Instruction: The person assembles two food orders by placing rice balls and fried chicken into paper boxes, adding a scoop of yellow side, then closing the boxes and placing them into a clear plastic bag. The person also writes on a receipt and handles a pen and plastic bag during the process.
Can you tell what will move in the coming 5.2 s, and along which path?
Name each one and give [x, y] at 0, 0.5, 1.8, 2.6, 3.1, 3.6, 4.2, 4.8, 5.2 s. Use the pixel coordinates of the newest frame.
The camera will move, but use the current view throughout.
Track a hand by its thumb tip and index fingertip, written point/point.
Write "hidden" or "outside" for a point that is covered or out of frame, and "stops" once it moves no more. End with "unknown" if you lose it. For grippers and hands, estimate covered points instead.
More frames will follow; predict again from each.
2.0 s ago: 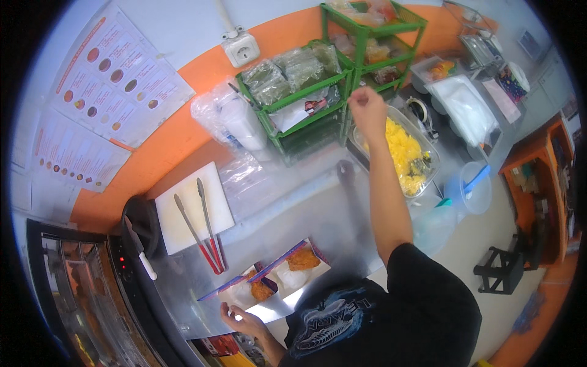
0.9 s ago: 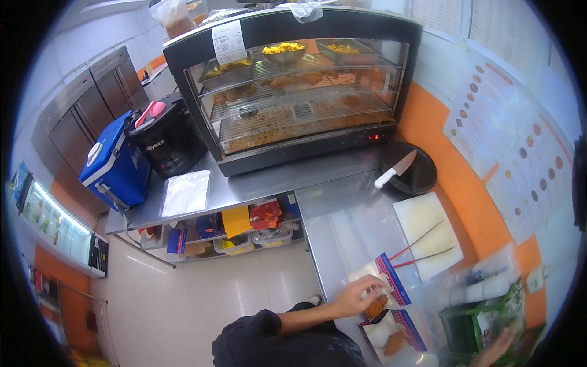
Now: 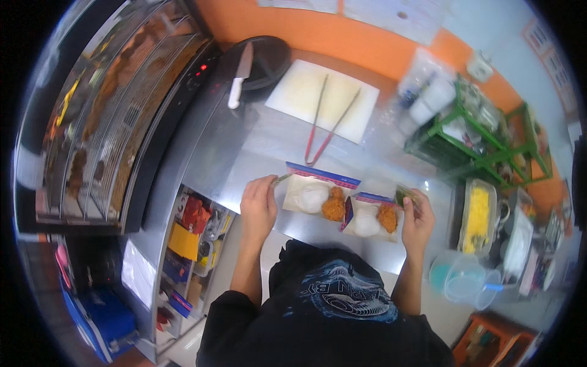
green sauce packet: [282, 178] [307, 180] hidden hidden hidden hidden [316, 181] hidden hidden
green sauce packet: [403, 196] [385, 208] hidden hidden hidden hidden hidden hidden hidden
dark red sauce packet: hidden hidden hidden [494, 171] [509, 173] [396, 222] [365, 198] hidden hidden
left hand: [277, 191]/[281, 180] [306, 189]/[314, 182] [299, 195]/[300, 190] [315, 221]/[312, 216] [319, 224]/[322, 218] [351, 210]/[354, 202] [350, 197]/[359, 192] [350, 205]/[356, 196] [362, 205]/[366, 198]
right hand: [406, 198]/[403, 195] [374, 217]/[373, 210] [500, 195]/[499, 190] [498, 174]/[496, 174] [511, 179]/[512, 177] [412, 227]/[408, 219] [369, 215]/[369, 202] [358, 223]/[361, 209] [351, 217]/[360, 200]

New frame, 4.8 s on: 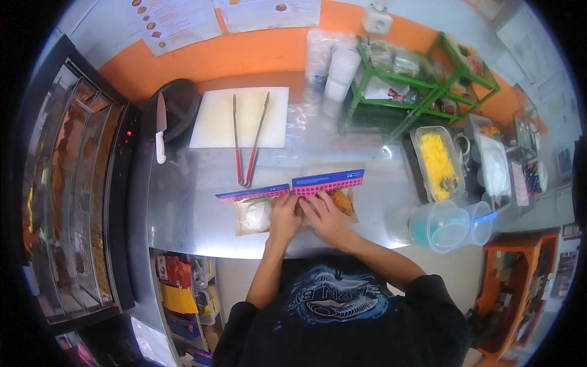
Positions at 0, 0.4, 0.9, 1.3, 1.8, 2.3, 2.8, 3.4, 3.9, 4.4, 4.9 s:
orange sauce packet: hidden hidden hidden hidden hidden [446, 87] [452, 89] [377, 190] [254, 191] [255, 196] [260, 195]
left hand: [299, 205]/[301, 194] [312, 199]/[314, 192] [314, 193]/[314, 183] [315, 194]/[314, 183] [301, 218]/[289, 196] [286, 228]/[272, 214] [283, 229]/[269, 219] [237, 218]/[231, 212] [241, 197]/[241, 192] [238, 211]/[235, 205] [256, 202]/[251, 198]
right hand: [314, 218]/[309, 204] [305, 215]/[306, 196] [313, 208]/[315, 193] [374, 216]/[367, 204] [474, 113]/[475, 112] [453, 91]/[457, 87] [463, 88]/[464, 87] [401, 178]/[396, 173] [266, 197]/[264, 193] [269, 205]/[267, 195] [274, 218]/[275, 203]

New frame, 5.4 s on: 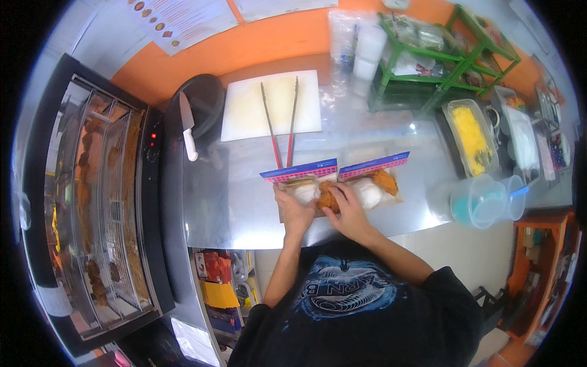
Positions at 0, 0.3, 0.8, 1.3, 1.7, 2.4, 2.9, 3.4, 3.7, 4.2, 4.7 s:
metal tray of scrambled egg: [471, 138] [471, 138] [471, 138] [460, 141] [453, 138] [412, 123] stops
metal scoop: [482, 158] [482, 158] [482, 158] [482, 158] [482, 158] [428, 145] [425, 126] [421, 131] [426, 146] [419, 141] [417, 143]
left hand: [313, 199]/[274, 183] [307, 202]/[273, 180] [300, 205]/[280, 193] [430, 197]/[431, 189] [423, 186]/[414, 169] [419, 188]/[400, 160] [415, 189]/[406, 159] [417, 193]/[409, 160] [418, 193]/[416, 159] [420, 190]/[414, 156] [419, 181]/[407, 149]
right hand: [326, 208]/[330, 189] [345, 207]/[350, 188] [479, 128]/[483, 125] [487, 160]/[487, 158] [479, 165]/[480, 166] [436, 158]/[433, 156] [423, 149]/[421, 144] [428, 155]/[427, 153] [438, 163]/[439, 163] [430, 148]/[430, 155] [428, 151]/[429, 158]

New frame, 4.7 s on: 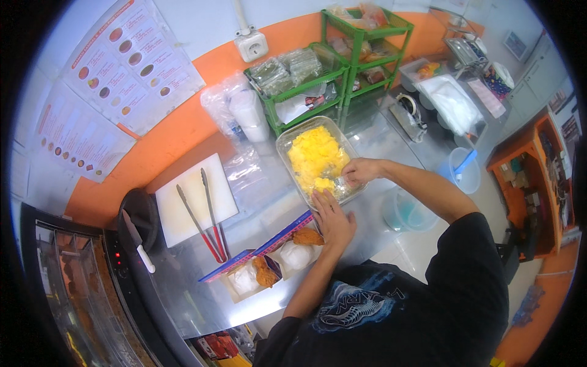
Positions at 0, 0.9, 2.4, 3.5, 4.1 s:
metal scoop: [326, 185] [348, 182] [347, 173] [232, 290] [229, 286]
right hand: [347, 181]/[351, 186] [368, 172]/[369, 177] [371, 165]/[371, 169] [265, 292]/[252, 283] [265, 289]/[250, 280]

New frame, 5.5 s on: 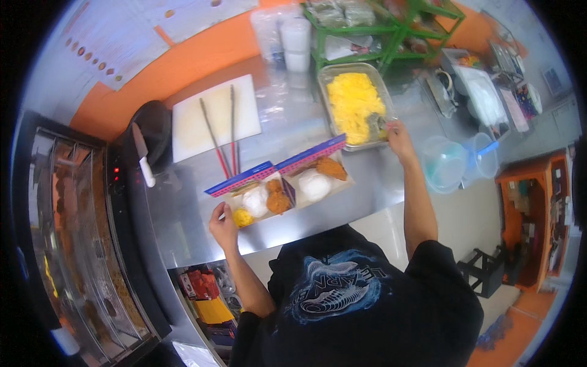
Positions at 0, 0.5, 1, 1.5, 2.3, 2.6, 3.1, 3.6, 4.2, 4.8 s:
metal scoop: [376, 123] [366, 128] [379, 122] [386, 126] [388, 123] [389, 122] [378, 127] stops
orange sauce packet: [246, 189] [246, 189] [246, 189] [246, 189] [246, 189] [246, 189] [250, 186] [228, 208] [211, 226] [238, 195]
dark red sauce packet: hidden hidden hidden hidden hidden hidden [303, 171] [304, 176] [245, 189] [242, 196]
left hand: [225, 206]/[223, 203] [230, 204]/[230, 201] [238, 217]/[237, 212] [243, 220]/[242, 216] [241, 219]/[239, 215] [238, 216]/[231, 209] [242, 195]/[240, 191] [216, 222]/[214, 220] [202, 244]/[200, 244] [269, 219]/[267, 216]
right hand: [388, 127]/[390, 124] [348, 170]/[357, 158] [390, 131]/[399, 125] [403, 135]/[403, 131] [404, 131]/[401, 128] [398, 129]/[403, 124] [310, 174]/[307, 170] [316, 179]/[314, 174] [243, 202]/[242, 196] [311, 183]/[309, 174]

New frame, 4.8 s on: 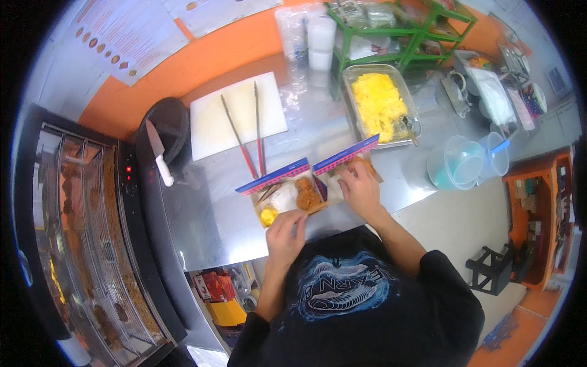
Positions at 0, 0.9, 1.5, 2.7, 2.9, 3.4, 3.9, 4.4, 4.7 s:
white paper receipt: hidden hidden hidden hidden hidden [113, 298] [234, 222] stops
green sauce packet: hidden [332, 167] [329, 180] stops
left hand: [300, 217]/[299, 214] [326, 175]/[326, 171] [324, 198]/[321, 195] [221, 235]/[217, 235] [100, 323]/[103, 338] [129, 301]/[114, 304] [239, 230]/[224, 221] [252, 233]/[228, 221] [252, 241]/[229, 221]
right hand: [340, 180]/[339, 172] [353, 167]/[352, 160] [343, 168]/[337, 157] [370, 220]/[348, 206] [366, 242]/[345, 235] [390, 176]/[387, 176] [409, 119]/[414, 114] [376, 275]/[329, 259] [314, 335]/[267, 319]

